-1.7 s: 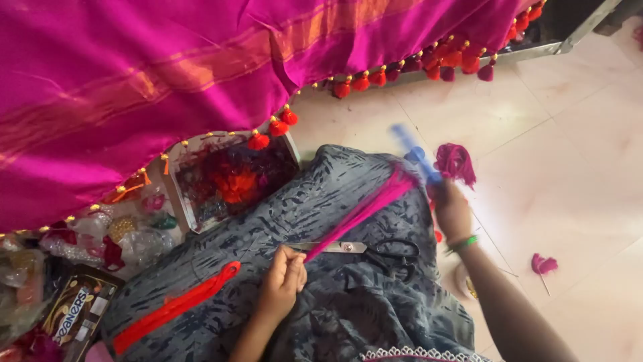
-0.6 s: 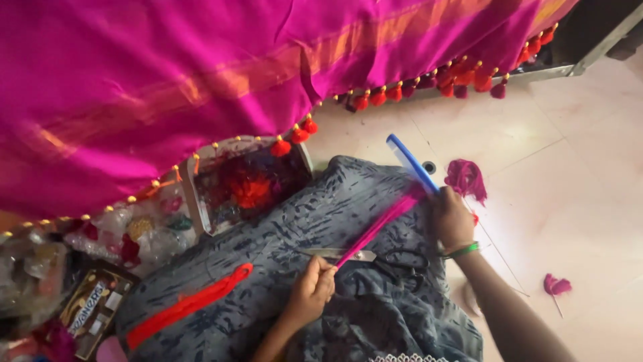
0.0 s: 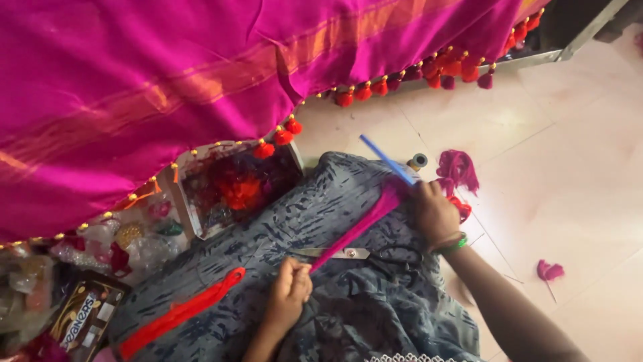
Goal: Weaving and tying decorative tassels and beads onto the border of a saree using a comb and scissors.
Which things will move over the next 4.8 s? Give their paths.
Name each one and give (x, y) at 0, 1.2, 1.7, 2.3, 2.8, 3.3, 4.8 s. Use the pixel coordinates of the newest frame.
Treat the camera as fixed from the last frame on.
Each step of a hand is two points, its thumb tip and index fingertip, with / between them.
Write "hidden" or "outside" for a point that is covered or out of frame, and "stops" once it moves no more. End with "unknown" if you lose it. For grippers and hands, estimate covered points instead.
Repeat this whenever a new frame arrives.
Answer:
blue plastic comb: (394, 165) (396, 191) (334, 211) stops
magenta silk thread bundle: (360, 227) (332, 241) (314, 242) (317, 247) (320, 238) (364, 216) (397, 167)
magenta saree with tassel border: (231, 75) (231, 75) (231, 75) (231, 75) (231, 75) (231, 75) (249, 50)
left hand: (305, 269)/(307, 272) (257, 270)/(259, 273) (260, 269)/(261, 271) (268, 269)/(269, 273) (267, 263)/(271, 264) (295, 280)/(294, 271) (339, 105)/(343, 101)
right hand: (413, 196)/(418, 190) (437, 215)/(433, 218) unknown

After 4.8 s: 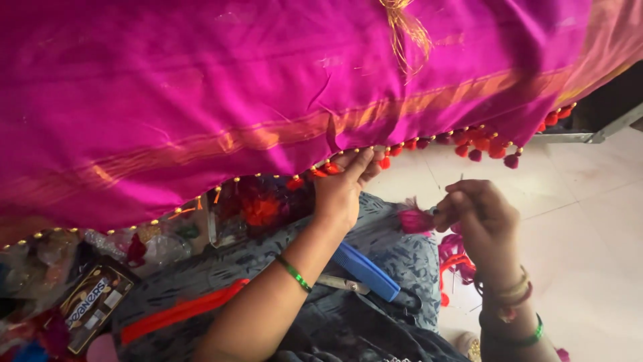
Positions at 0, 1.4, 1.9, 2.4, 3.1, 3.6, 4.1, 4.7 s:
magenta silk thread bundle: (412, 218) hidden hidden hidden (386, 198) (398, 216) (387, 212) (403, 211)
thin metal crochet needle: (460, 182) (398, 194) (389, 201) (379, 209) (397, 205) (410, 199) (416, 202) (419, 203)
left hand: (367, 153)/(371, 148) (382, 216)/(380, 210) (380, 218)/(379, 216) (381, 218)/(376, 216) (381, 221)/(383, 209) (399, 197)/(405, 209) (362, 208)/(376, 211) (403, 193)/(415, 196)
right hand: (460, 196)/(453, 191) (418, 200)/(404, 188) (407, 203)/(396, 192) (397, 209)/(390, 202) (407, 211)/(406, 202) (412, 211)/(416, 201) (436, 201)/(441, 193) (432, 203)/(437, 192)

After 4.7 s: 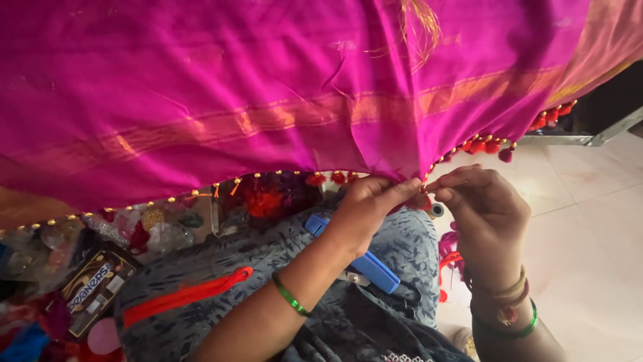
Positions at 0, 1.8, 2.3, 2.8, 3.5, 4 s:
magenta silk thread bundle: (414, 201) (502, 148) (502, 155) (478, 212) (377, 256) (373, 221)
magenta saree with tassel border: (316, 90) (309, 92) (305, 89) (304, 89) (301, 92) (300, 84)
left hand: (414, 183)/(425, 187) (413, 198)/(419, 210) (398, 198)/(403, 212) (386, 201)/(388, 193) (374, 207)/(384, 212) (362, 227)/(365, 224)

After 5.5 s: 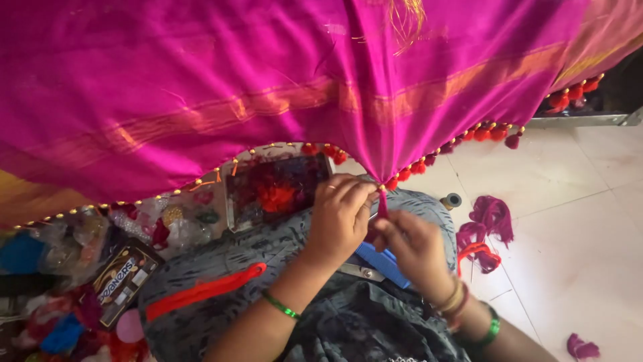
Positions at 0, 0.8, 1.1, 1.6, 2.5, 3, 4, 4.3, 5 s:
blue plastic comb: (376, 258) (376, 258) (376, 258) (376, 258) (367, 249) (373, 278) (454, 208) (446, 207) (477, 235)
magenta silk thread bundle: (382, 209) (372, 206) (367, 206) (356, 212) (365, 224) (356, 222) (345, 235) (343, 234) (358, 217)
magenta saree with tassel border: (306, 75) (308, 80) (303, 79) (310, 77) (322, 83) (312, 79) (308, 87) (304, 86) (312, 80)
left hand: (371, 200)/(376, 186) (368, 202)/(376, 188) (365, 196)/(374, 191) (372, 197)/(375, 185) (384, 196)/(394, 197) (371, 188)/(379, 191) (373, 203)/(383, 209) (370, 201)/(379, 208) (372, 193)/(382, 200)
right hand: (378, 226)/(374, 228) (382, 200)/(382, 192) (395, 191)/(389, 185) (381, 201)/(370, 199) (373, 266)/(375, 258) (390, 282)/(368, 255) (425, 223)/(410, 227) (421, 226)/(411, 226) (501, 275)/(474, 262)

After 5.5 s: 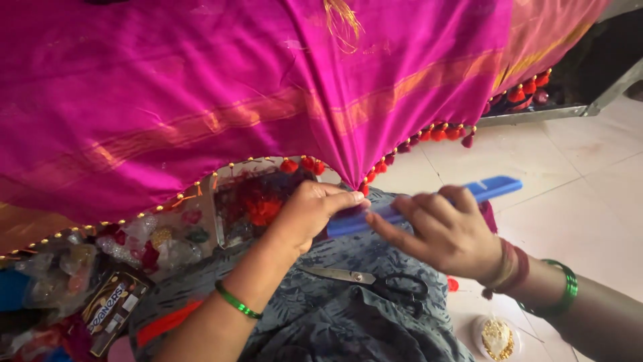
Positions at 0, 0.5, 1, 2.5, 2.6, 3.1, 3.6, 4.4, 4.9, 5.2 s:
blue plastic comb: (427, 204) (434, 219) (428, 187) (478, 238) (461, 236) (451, 204) (367, 270) (361, 277) stops
magenta silk thread bundle: (342, 214) (343, 221) (333, 227) hidden hidden (353, 210) (335, 196) (350, 222) stops
left hand: (357, 197)/(365, 207) (356, 196)/(364, 205) (353, 196)/(361, 203) (360, 205)/(365, 193) (366, 208)/(371, 193) (348, 200)/(359, 201) (341, 203)/(342, 199) (348, 190)/(358, 194) (340, 204)/(347, 194) (334, 211)/(341, 205)
right hand: (399, 223)/(368, 216) (400, 235)/(378, 250) (394, 205)/(378, 202) (455, 230)/(456, 221) (420, 218)/(424, 215) (414, 217)/(420, 212) (379, 255)/(374, 239) (365, 218)/(349, 225) (366, 233)/(361, 245) (367, 228)/(361, 240)

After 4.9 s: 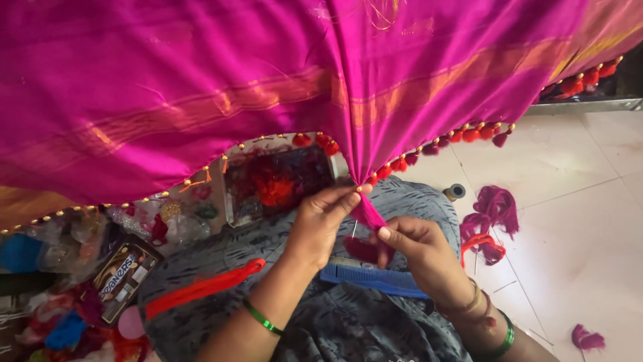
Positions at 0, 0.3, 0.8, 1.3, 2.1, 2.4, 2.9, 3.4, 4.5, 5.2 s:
blue plastic comb: (376, 279) (376, 279) (376, 279) (376, 279) (376, 279) (376, 279) (364, 282) (375, 286) (373, 294) (409, 250)
magenta silk thread bundle: (372, 218) (371, 217) (358, 229) (363, 206) (368, 200) (366, 217) (349, 210) (333, 215) (331, 220) (336, 234)
magenta saree with tassel border: (303, 68) (302, 68) (301, 70) (305, 59) (307, 58) (298, 53) (299, 64) (293, 98) (290, 93) (285, 89)
left hand: (357, 198)/(365, 188) (349, 205)/(358, 199) (358, 213)/(368, 214) (345, 199)/(349, 180) (360, 199)/(360, 178) (369, 200)/(380, 200) (356, 192)/(367, 198) (347, 191)/(356, 193) (343, 195)/(353, 200) (347, 207)/(355, 211)
right hand: (383, 232)/(376, 243) (385, 227)/(377, 239) (361, 253)/(364, 248) (368, 203)/(358, 207) (375, 203)/(365, 207) (377, 223)/(376, 214) (377, 293)/(373, 262) (386, 299)/(365, 280) (382, 294)/(371, 278) (382, 245)/(370, 250)

